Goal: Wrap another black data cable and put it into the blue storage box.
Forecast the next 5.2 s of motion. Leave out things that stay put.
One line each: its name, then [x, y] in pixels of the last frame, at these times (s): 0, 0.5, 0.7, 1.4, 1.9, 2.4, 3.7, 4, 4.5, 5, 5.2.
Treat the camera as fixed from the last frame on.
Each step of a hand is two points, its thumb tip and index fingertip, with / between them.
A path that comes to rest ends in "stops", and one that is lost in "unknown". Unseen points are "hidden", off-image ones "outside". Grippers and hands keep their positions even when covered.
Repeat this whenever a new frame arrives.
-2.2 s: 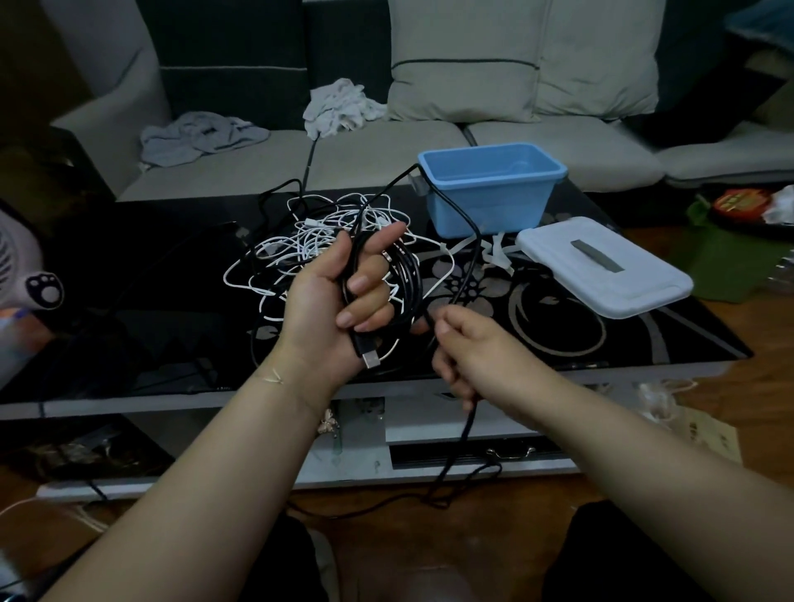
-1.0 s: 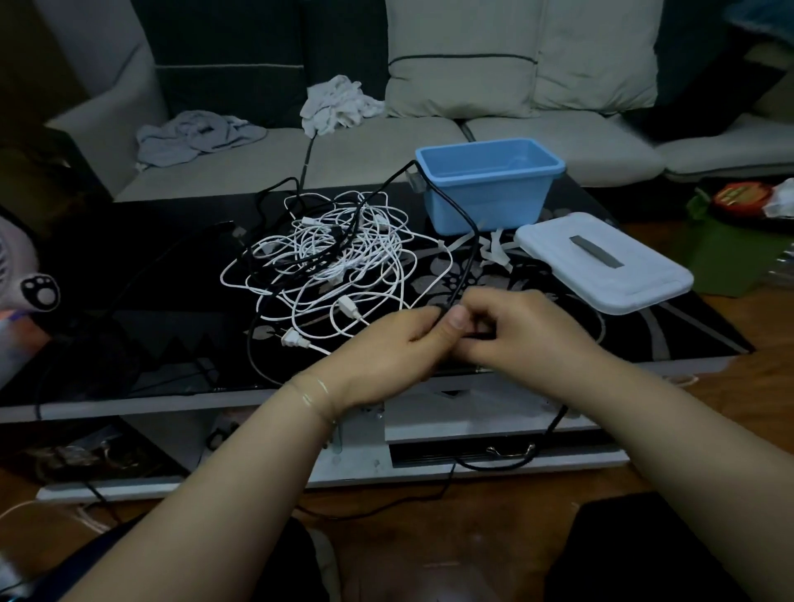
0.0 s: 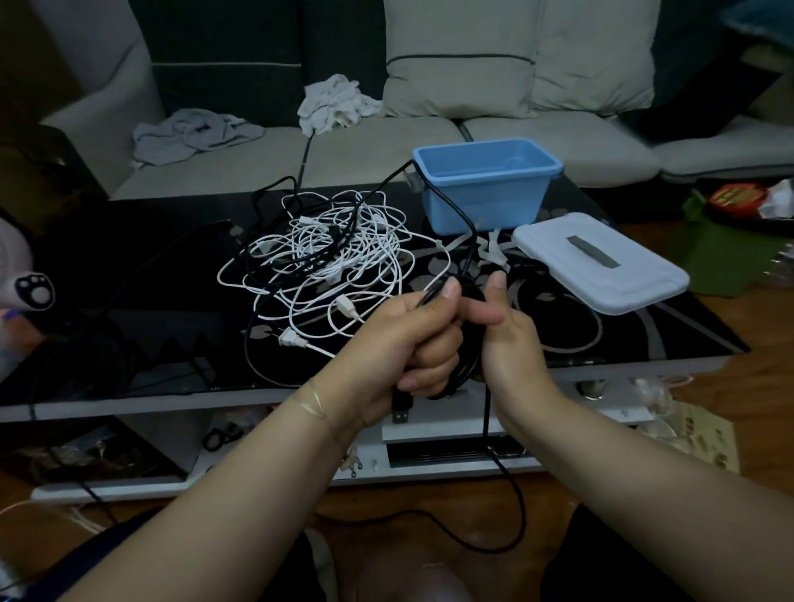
black USB data cable: [464, 348] [414, 305] [395, 306] [431, 283] [448, 340] [448, 336] [405, 287] [443, 343] [439, 327] [404, 302] [386, 301]
left hand: [458, 281]/[502, 317] [376, 235]/[450, 246] [357, 231]/[414, 238] [479, 330]/[442, 264] [501, 353]/[449, 368] [422, 265]/[486, 297] [437, 293]/[426, 286] [446, 292]/[438, 363] [465, 322]/[475, 358] [360, 238]/[435, 257] [355, 234]/[413, 248]
right hand: [494, 270]/[441, 316] [421, 320]/[422, 346] [405, 344]/[401, 358] [404, 414]/[394, 415] [443, 357]/[474, 358] [469, 272]/[440, 316] [395, 378]/[386, 385] [417, 360]/[455, 345] [456, 320]/[485, 322] [422, 324]/[422, 350] [400, 359]/[399, 366]

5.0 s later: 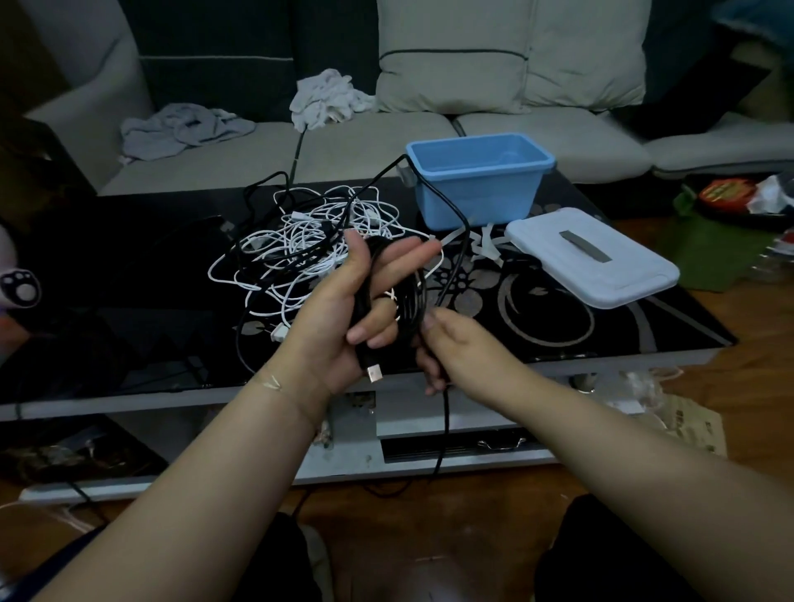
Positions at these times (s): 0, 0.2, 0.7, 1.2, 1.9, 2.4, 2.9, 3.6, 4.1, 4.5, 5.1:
black USB data cable: [397, 295] [379, 295] [358, 254] [395, 274] [438, 321] [434, 325] [386, 295] [349, 291] [400, 279] [453, 321] [404, 301]
left hand: [352, 230]/[428, 250] [347, 227]/[406, 242] [374, 238]/[392, 237] [435, 300]/[404, 303] [438, 278]/[481, 351] [409, 266]/[474, 307] [337, 242]/[403, 246] [325, 227]/[372, 234] [422, 283]/[409, 321] [451, 281]/[482, 333] [353, 223]/[430, 252]
right hand: [416, 318]/[415, 344] [394, 354]/[392, 360] [388, 384]/[390, 392] [407, 373]/[413, 381] [451, 291]/[469, 295] [454, 276]/[436, 298] [398, 362]/[400, 363] [399, 369]/[394, 357] [417, 337]/[423, 349] [475, 249]/[488, 262] [438, 301]/[421, 292]

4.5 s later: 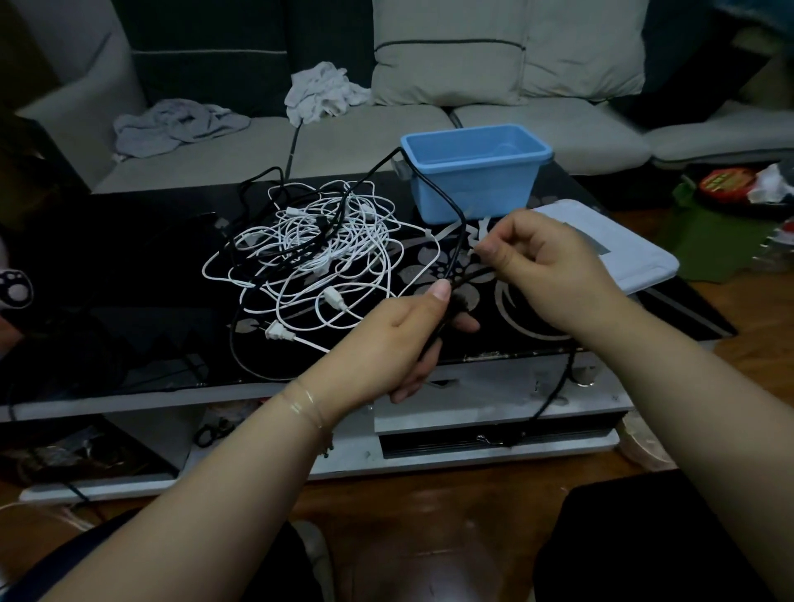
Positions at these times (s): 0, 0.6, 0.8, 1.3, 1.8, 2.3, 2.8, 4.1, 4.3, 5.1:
black USB data cable: [447, 317] [397, 297] [392, 296] [347, 255] [415, 341] [431, 327] [431, 354] [399, 260] [386, 262] [385, 269]
left hand: [444, 276]/[477, 328] [343, 217]/[423, 246] [380, 244]/[411, 244] [374, 227]/[387, 232] [421, 261]/[434, 325] [437, 268]/[443, 330] [432, 265]/[427, 335] [383, 211]/[366, 247] [371, 207]/[355, 244] [370, 220]/[374, 258]
right hand: [469, 242]/[483, 255] [432, 296]/[416, 287] [414, 320]/[401, 302] [403, 372]/[379, 337] [396, 364]/[426, 329] [440, 300]/[450, 288] [438, 279]/[416, 320] [474, 218]/[458, 213] [454, 226]/[443, 212] [459, 200]/[455, 193]

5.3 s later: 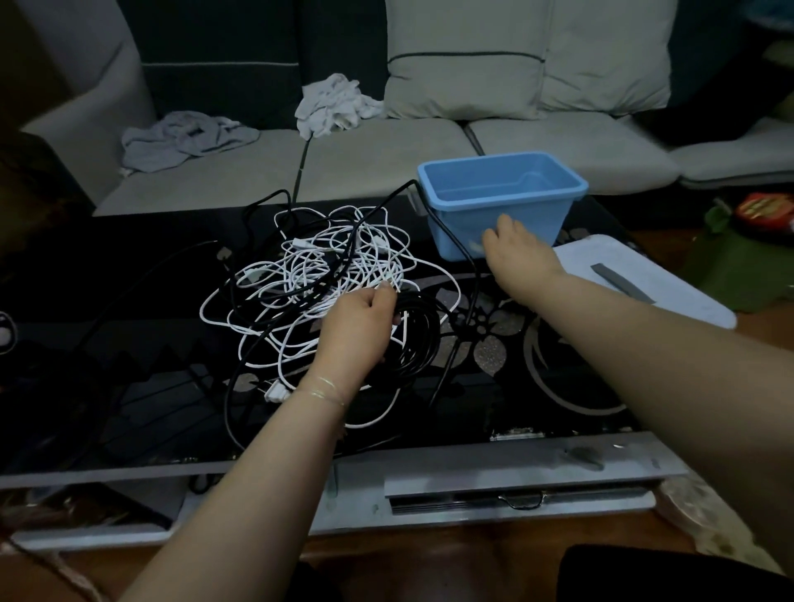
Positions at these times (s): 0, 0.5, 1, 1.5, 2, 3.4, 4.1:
black USB data cable: [404, 335] [406, 333] [429, 347] [460, 353] [464, 346] [462, 349] [455, 365]
grey velcro cable tie: hidden [515, 233] [543, 290] [455, 287] [452, 290] [495, 272] [479, 381]
left hand: [386, 279]/[396, 321] [386, 273]/[397, 318] [418, 284]/[420, 293] [464, 291]/[473, 312] [461, 287]/[471, 296] [452, 283]/[443, 331] [436, 281]/[435, 341]
right hand: [500, 248]/[493, 238] [510, 225]/[504, 232] [556, 254]/[545, 268] [465, 297]/[466, 285] [498, 317]/[475, 290] [495, 261]/[498, 277] [437, 319]/[440, 308]

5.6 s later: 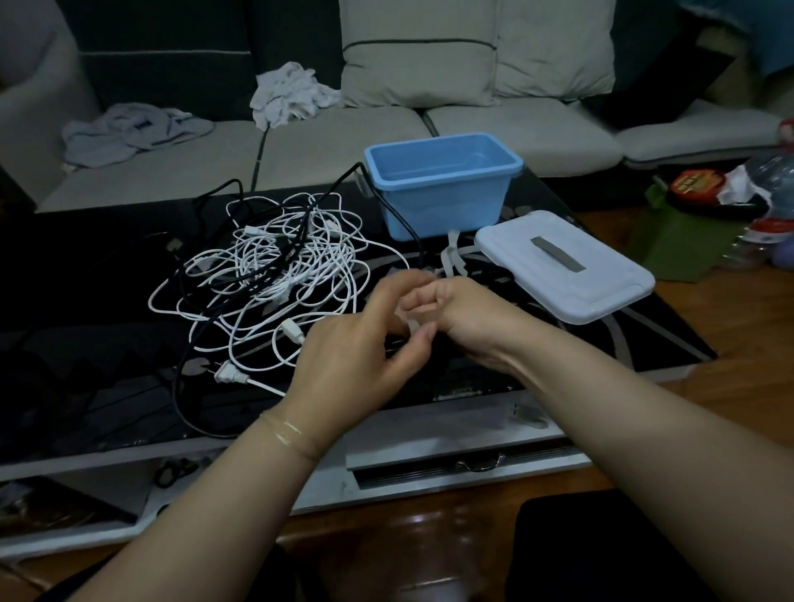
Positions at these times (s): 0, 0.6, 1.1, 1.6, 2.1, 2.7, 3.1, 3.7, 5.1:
black USB data cable: [428, 354] [416, 355] [408, 351] [413, 357] [398, 350] [387, 344] [379, 350] [375, 337] [361, 314]
grey velcro cable tie: [414, 325] [405, 299] [399, 286] [400, 283] [388, 272] [378, 280] [365, 304] [360, 277] [333, 283]
left hand: [431, 325]/[426, 278] [427, 333]/[395, 315] [406, 317]/[390, 317] [401, 311]/[391, 325] [393, 300]/[376, 275] [367, 277]/[390, 284] [367, 272]/[380, 298] [373, 291]/[387, 286] [350, 286]/[335, 285]
right hand: [396, 325]/[392, 319] [388, 290]/[393, 296] [385, 281]/[395, 286] [384, 279]/[387, 282] [378, 272]/[376, 272] [375, 282]/[372, 292] [381, 277]/[365, 286] [386, 272]/[363, 273] [338, 363]/[388, 260]

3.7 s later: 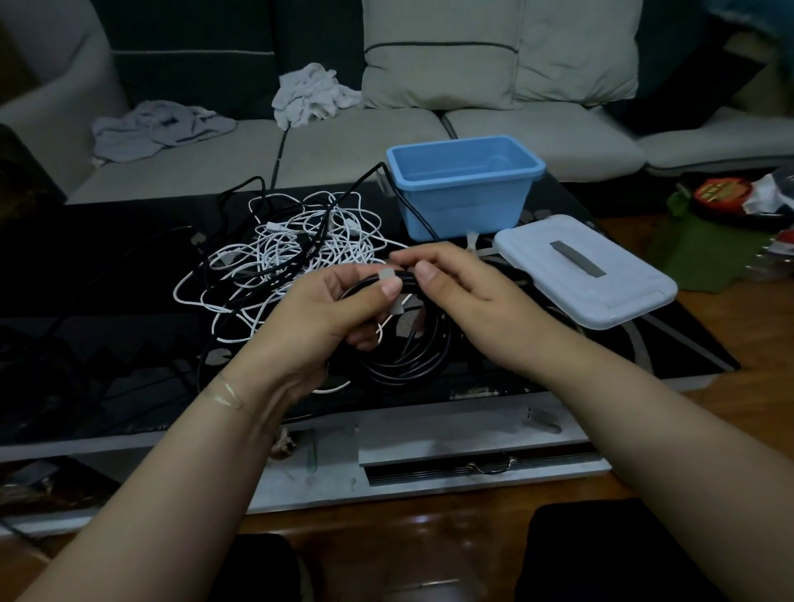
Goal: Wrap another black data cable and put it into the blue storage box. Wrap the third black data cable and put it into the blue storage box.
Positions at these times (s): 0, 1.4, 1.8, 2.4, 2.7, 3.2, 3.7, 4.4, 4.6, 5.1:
black USB data cable: [399, 333] [383, 310] [387, 298] [430, 247] [498, 149] [486, 149] hidden hidden hidden hidden
thick black data cable: [382, 165] [382, 165] [382, 165] [382, 165] [382, 165] [382, 165] [382, 165] [355, 162] [327, 184] [362, 253]
grey velcro cable tie: [387, 273] [356, 280] [359, 271] [413, 215] [493, 120] [488, 145] hidden hidden hidden hidden
left hand: [400, 287]/[413, 283] [372, 283]/[358, 282] [381, 262]/[375, 275] [386, 230]/[423, 242] [378, 220]/[398, 234] [361, 228]/[379, 235] [361, 235]/[376, 245] [325, 230]/[339, 237] [257, 205]/[327, 233] [301, 301]/[270, 289]
right hand: [412, 269]/[389, 269] [360, 357]/[411, 258] [349, 367]/[412, 234] [391, 282]/[479, 202] [457, 165]/[543, 125] [462, 163]/[517, 129] [445, 150]/[461, 144] [400, 226]/[390, 229] [355, 271]/[348, 270] [346, 451]/[370, 433]

